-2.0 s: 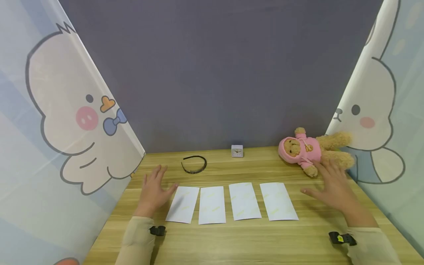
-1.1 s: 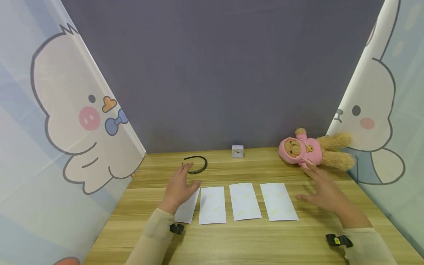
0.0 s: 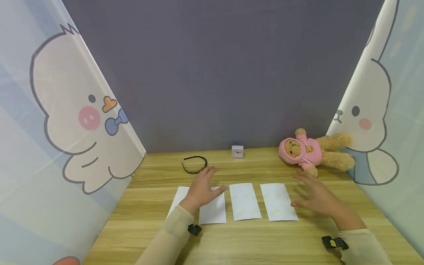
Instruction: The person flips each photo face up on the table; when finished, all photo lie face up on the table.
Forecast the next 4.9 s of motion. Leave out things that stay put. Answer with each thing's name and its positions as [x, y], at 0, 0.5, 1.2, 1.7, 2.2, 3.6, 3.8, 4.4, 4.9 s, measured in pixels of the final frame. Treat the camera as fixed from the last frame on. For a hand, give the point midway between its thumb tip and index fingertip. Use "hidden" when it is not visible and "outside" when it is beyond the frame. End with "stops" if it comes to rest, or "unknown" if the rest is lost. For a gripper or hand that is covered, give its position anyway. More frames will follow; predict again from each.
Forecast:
red autumn forest photo: [279, 202] [279, 202] [279, 202] [279, 202] [279, 201] [278, 200] [278, 199] [281, 194] [281, 190]
left hand: [222, 181] [239, 186] [257, 195] [267, 204] [277, 210] [281, 219] [282, 215] [280, 199] [277, 190]
right hand: [295, 193] [291, 198] [289, 205] [287, 209] [287, 212] [290, 215] [290, 214] [291, 207] [292, 201]

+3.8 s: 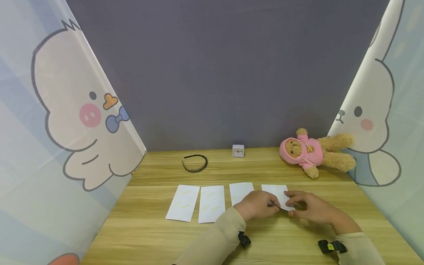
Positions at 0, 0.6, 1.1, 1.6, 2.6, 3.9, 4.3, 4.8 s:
red autumn forest photo: [278, 199] [282, 194] [282, 190] [282, 189] [284, 183] [284, 198] [284, 200] [282, 189]
left hand: [282, 214] [281, 199] [278, 190] [275, 189] [275, 192] [277, 194] [279, 195] [272, 185]
right hand: [290, 214] [291, 207] [293, 201] [294, 196] [301, 187] [303, 186] [302, 188] [307, 187]

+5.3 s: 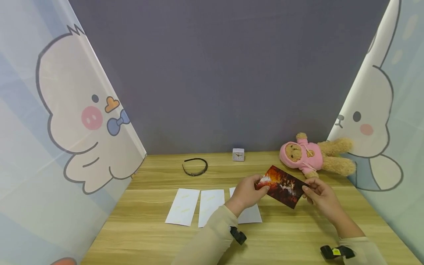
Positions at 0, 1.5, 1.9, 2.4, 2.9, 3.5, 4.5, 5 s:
red autumn forest photo: [283, 186] [280, 189] [280, 186] [287, 179] [289, 178] [284, 177] [284, 183] [283, 185]
left hand: [269, 186] [270, 187] [272, 188] [274, 190] [276, 191] [275, 185] [273, 188] [273, 191]

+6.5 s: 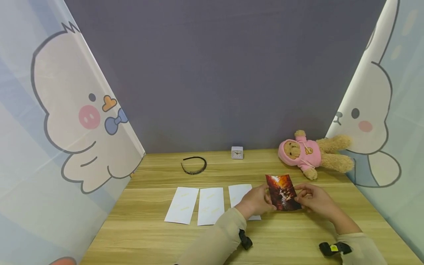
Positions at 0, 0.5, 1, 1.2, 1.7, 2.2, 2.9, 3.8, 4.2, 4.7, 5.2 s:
blue sunset road photo: [240, 197] [240, 197] [240, 197] [240, 197] [240, 197] [240, 197] [240, 197] [246, 205] stops
left hand: [276, 200] [275, 204] [276, 209] [275, 206] [274, 201] [263, 198] [242, 212] [240, 220] [240, 220] [239, 223] [239, 224]
right hand: [298, 197] [299, 201] [300, 205] [300, 205] [299, 200] [284, 196] [267, 203] [255, 219] [256, 219] [256, 223] [256, 224]

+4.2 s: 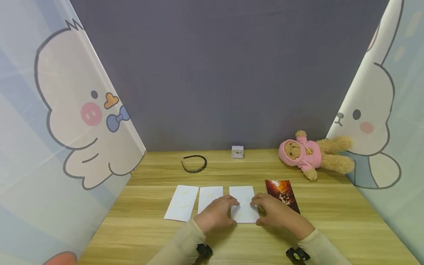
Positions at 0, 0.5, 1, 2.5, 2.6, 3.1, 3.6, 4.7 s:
left hand: [239, 219] [238, 222] [238, 223] [240, 212] [240, 212] [240, 209] [235, 206] [237, 200]
right hand: [255, 219] [255, 222] [255, 223] [256, 217] [256, 216] [258, 213] [258, 210] [259, 203]

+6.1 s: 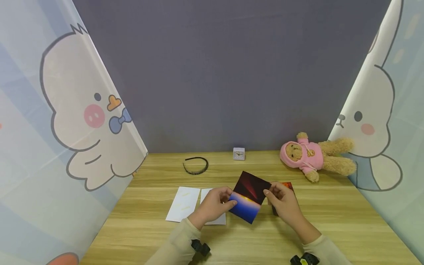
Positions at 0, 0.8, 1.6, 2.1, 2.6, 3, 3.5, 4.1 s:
blue sunset road photo: [248, 197] [242, 210] [242, 215] [245, 196] [245, 194] [246, 192] stops
right hand: [268, 196] [263, 195] [255, 217] [260, 207] [261, 209] [261, 207] [261, 200] [262, 195]

